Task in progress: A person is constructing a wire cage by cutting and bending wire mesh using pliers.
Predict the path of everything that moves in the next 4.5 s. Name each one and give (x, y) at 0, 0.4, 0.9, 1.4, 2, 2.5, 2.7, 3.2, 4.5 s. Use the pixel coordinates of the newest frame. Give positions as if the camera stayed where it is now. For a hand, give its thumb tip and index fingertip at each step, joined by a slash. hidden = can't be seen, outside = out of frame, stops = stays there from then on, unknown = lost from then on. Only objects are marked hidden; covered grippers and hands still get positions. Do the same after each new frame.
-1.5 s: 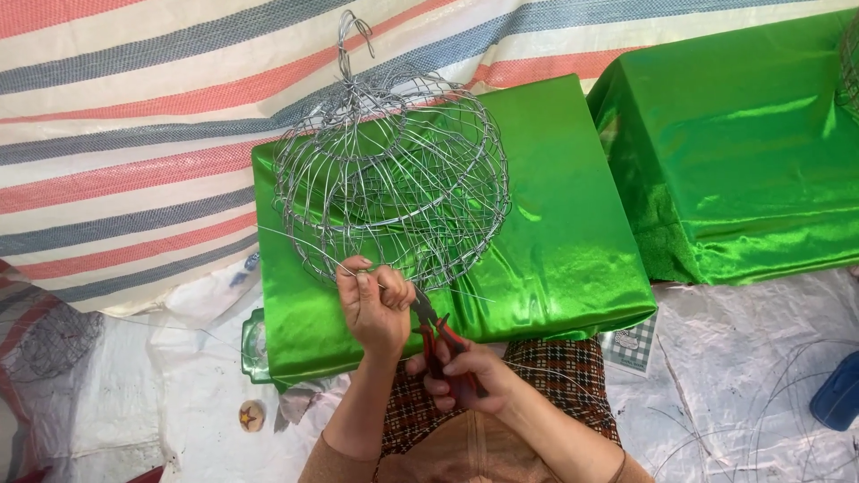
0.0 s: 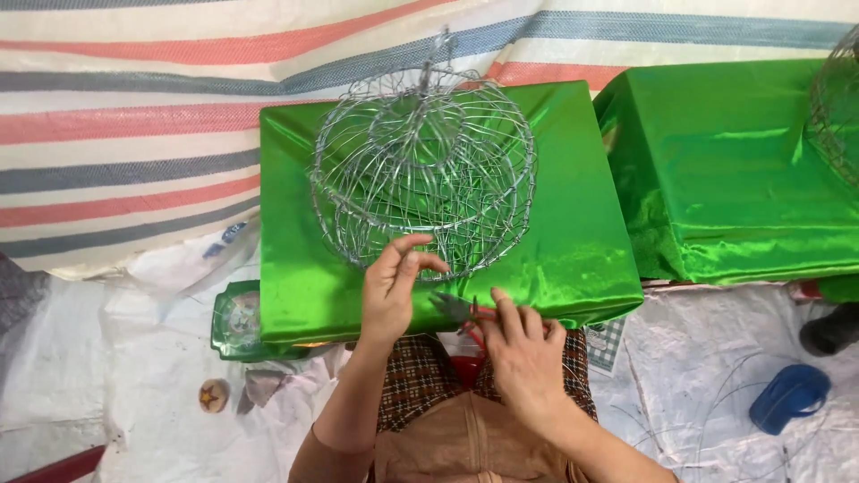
red and black pliers: (475, 317) (459, 301) (460, 295) (462, 294) (462, 290) (482, 283) (484, 284) (474, 293) (462, 283)
thin wire strand: (427, 279) (415, 282) (401, 285) (427, 279) (430, 284) (439, 272) (440, 275) (440, 278) (448, 280)
left hand: (416, 254)/(430, 239) (410, 249)/(425, 230) (404, 297)/(402, 279) (435, 287)/(444, 288) (428, 289)/(433, 293) (441, 279)/(443, 283) (442, 285)/(444, 287) (437, 287)/(440, 282) (447, 287)/(454, 290)
right hand: (507, 347)/(483, 315) (475, 321)/(469, 307) (491, 316)/(492, 309) (499, 319)/(483, 300) (496, 304)/(499, 305) (516, 322)/(514, 310) (521, 324)/(506, 301) (508, 321)/(492, 299) (491, 300)/(497, 293)

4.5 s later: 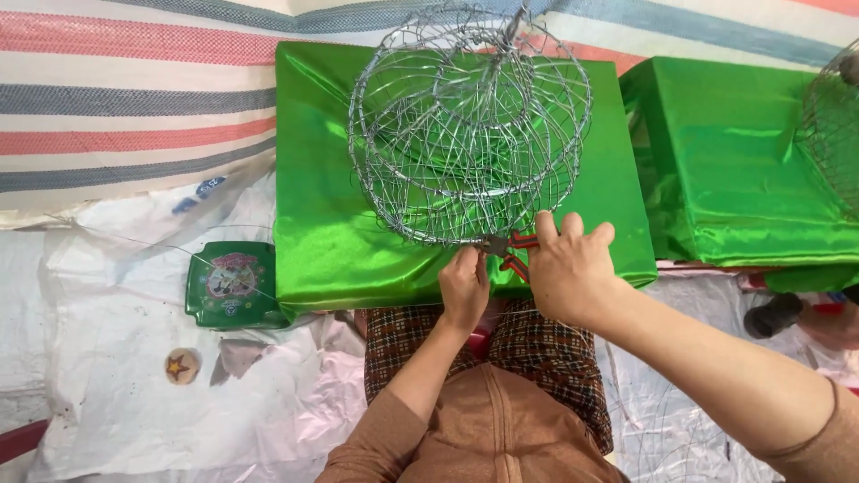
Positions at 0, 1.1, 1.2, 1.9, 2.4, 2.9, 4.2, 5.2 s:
round wire cage with hook: (470, 127) (470, 127) (470, 127) (470, 127) (470, 129) (475, 124) (497, 113) (492, 110)
red and black pliers: (515, 250) (516, 255) (524, 269) (554, 220) (481, 211) (497, 173) (574, 197) hidden
thin wire strand: (481, 250) (474, 248) (474, 247) (460, 248) (441, 251) hidden hidden (482, 143)
left hand: (480, 256)/(486, 260) (476, 254)/(481, 254) (470, 254)/(480, 248) (469, 254)/(460, 250) (461, 251)/(443, 243) (443, 268)/(450, 255) (482, 186)/(452, 146) (509, 201)/(479, 166)
right hand: (550, 267)/(549, 261) (555, 303)/(554, 285) (547, 319)/(539, 304) (511, 224)/(521, 203) (483, 211)/(473, 186) (492, 171)/(494, 180) (571, 215)/(581, 204) (475, 106)/(482, 125)

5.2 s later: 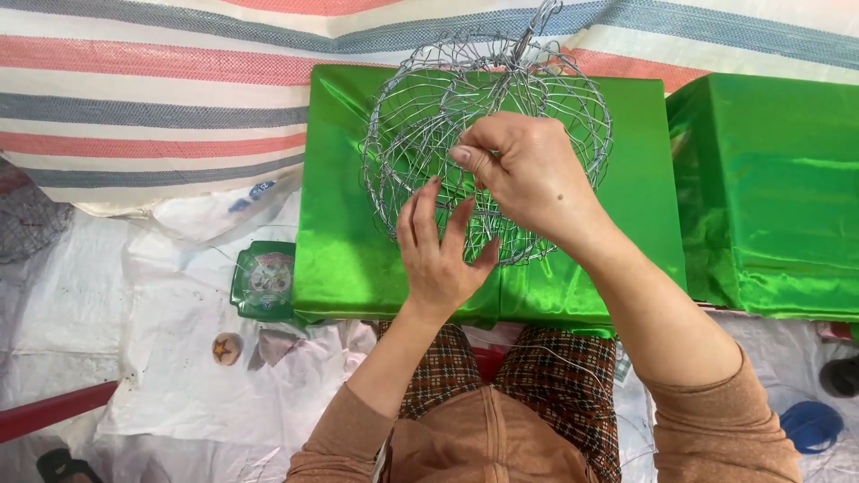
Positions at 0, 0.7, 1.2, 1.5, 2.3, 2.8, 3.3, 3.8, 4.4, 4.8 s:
thin wire strand: (464, 181) (505, 223) (487, 211) (476, 225) (479, 258) (490, 254) (477, 265) (476, 268) (491, 222) (488, 218)
left hand: (501, 236)/(470, 200) (504, 240)/(469, 207) (487, 240)/(469, 198) (482, 236)/(464, 220) (476, 225)/(463, 216) (470, 223)/(463, 219) (475, 223)/(465, 221) (485, 219)/(466, 219) (481, 222)/(464, 222) (488, 236)/(488, 228)
right hand: (457, 145)/(465, 163) (526, 210)/(518, 217) (495, 196)/(498, 185) (479, 210)/(488, 197) (484, 207)/(491, 209) (501, 212)/(505, 210) (482, 197)/(492, 205) (514, 184)/(506, 171) (484, 167)/(491, 167) (484, 201)/(486, 189)

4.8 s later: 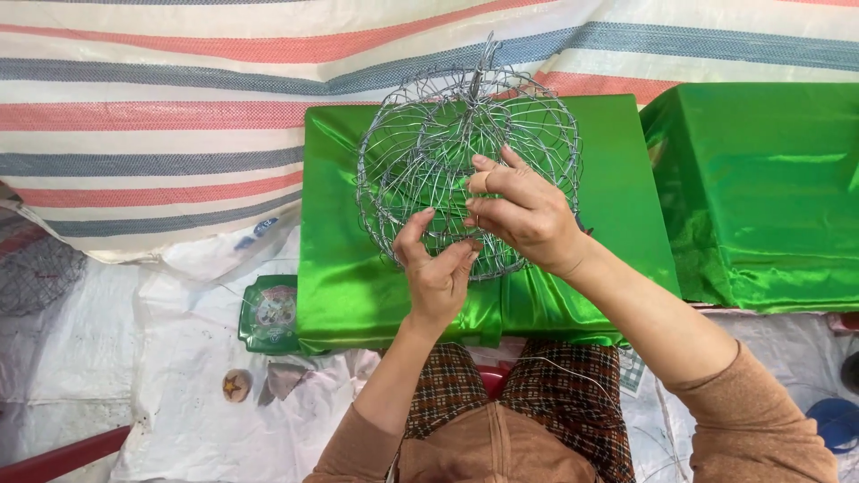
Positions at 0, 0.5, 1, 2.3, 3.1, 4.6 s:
thin wire strand: (472, 233) (478, 240) (485, 247) (463, 267) (467, 276) (468, 282)
left hand: (476, 250)/(476, 243) (482, 261)/(476, 262) (487, 247)/(468, 248) (466, 245)/(456, 222) (458, 245)/(460, 230) (444, 258)/(461, 235)
right hand: (465, 218)/(467, 206) (464, 200)/(478, 196) (487, 209)/(480, 183) (480, 278)/(471, 242) (471, 297)/(470, 257) (485, 282)/(465, 263)

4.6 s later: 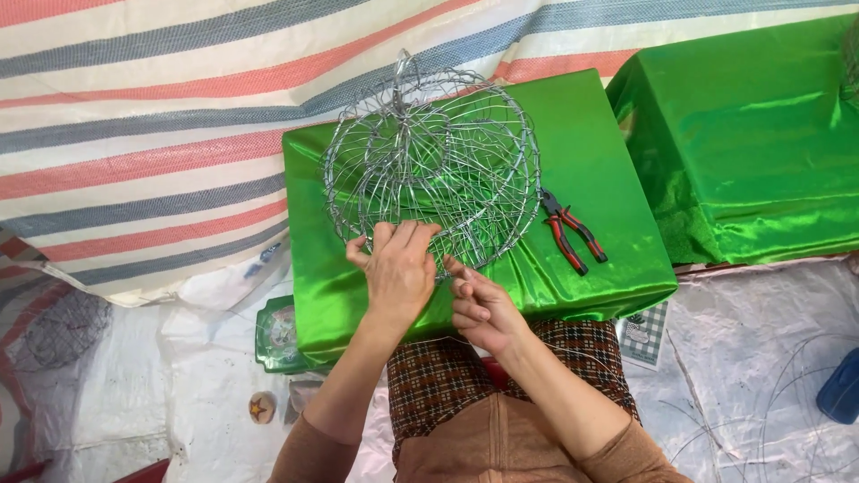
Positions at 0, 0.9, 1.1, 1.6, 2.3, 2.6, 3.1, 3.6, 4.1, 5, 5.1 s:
thin wire strand: (448, 275) (454, 276) (461, 275) (459, 280) (444, 266) (448, 264) (475, 287) (459, 285) (457, 284) (457, 291) (459, 294)
left hand: (421, 256)/(433, 231) (440, 261)/(431, 238) (436, 265)/(432, 247) (431, 266)/(430, 230) (434, 261)/(432, 233) (439, 257)/(437, 231) (441, 254)/(443, 242) (428, 249)/(441, 244) (444, 258)/(441, 244) (456, 254)/(440, 245) (455, 254)/(440, 248)
right hand: (463, 272)/(443, 257) (457, 272)/(454, 298) (462, 267)/(460, 298) (462, 282)/(473, 274) (438, 253)/(442, 245) (447, 250)/(453, 234) (476, 288)/(477, 282) (457, 279)/(455, 298) (460, 279)/(459, 303) (452, 305)/(454, 331) (455, 311)/(458, 336)

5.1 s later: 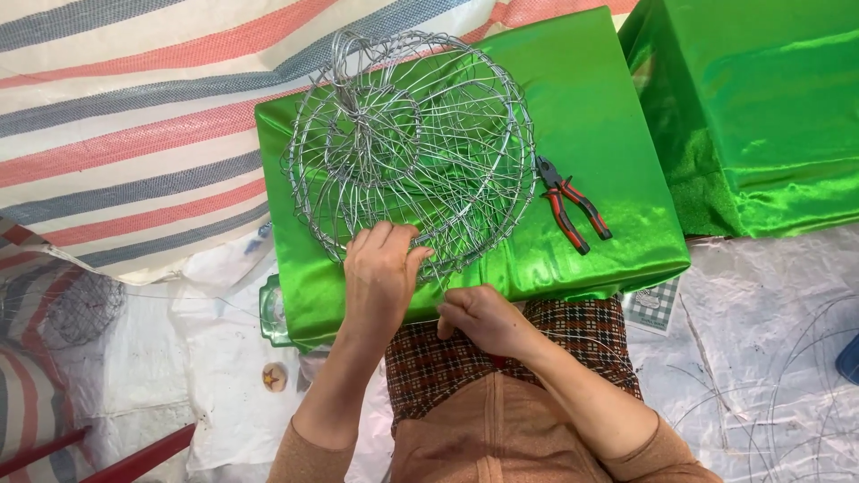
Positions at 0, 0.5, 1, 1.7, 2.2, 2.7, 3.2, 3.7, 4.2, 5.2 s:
round wire cage with hook: (412, 156) (410, 154) (413, 152) (411, 149) (411, 146) (411, 152) (410, 146) (408, 153) (392, 163) (397, 165)
thin wire strand: (442, 287) (439, 287) (427, 282) (428, 275) (425, 273) (428, 278) (417, 267) (416, 272) (412, 279) (396, 291)
left hand: (434, 245)/(419, 238) (420, 243)/(415, 233) (403, 238)/(414, 235) (403, 240)/(415, 235) (400, 237)/(421, 226) (405, 247)/(415, 215) (422, 239)/(416, 225) (423, 242)/(425, 229) (412, 278)/(401, 260) (423, 276)/(420, 244)
right hand: (438, 306)/(441, 333) (453, 295)/(444, 287) (426, 305)/(420, 292) (441, 305)/(427, 289) (438, 303)/(425, 288) (432, 305)/(428, 293) (431, 317)/(424, 309) (427, 318)/(424, 320) (437, 325)/(429, 331) (395, 307)/(410, 327)

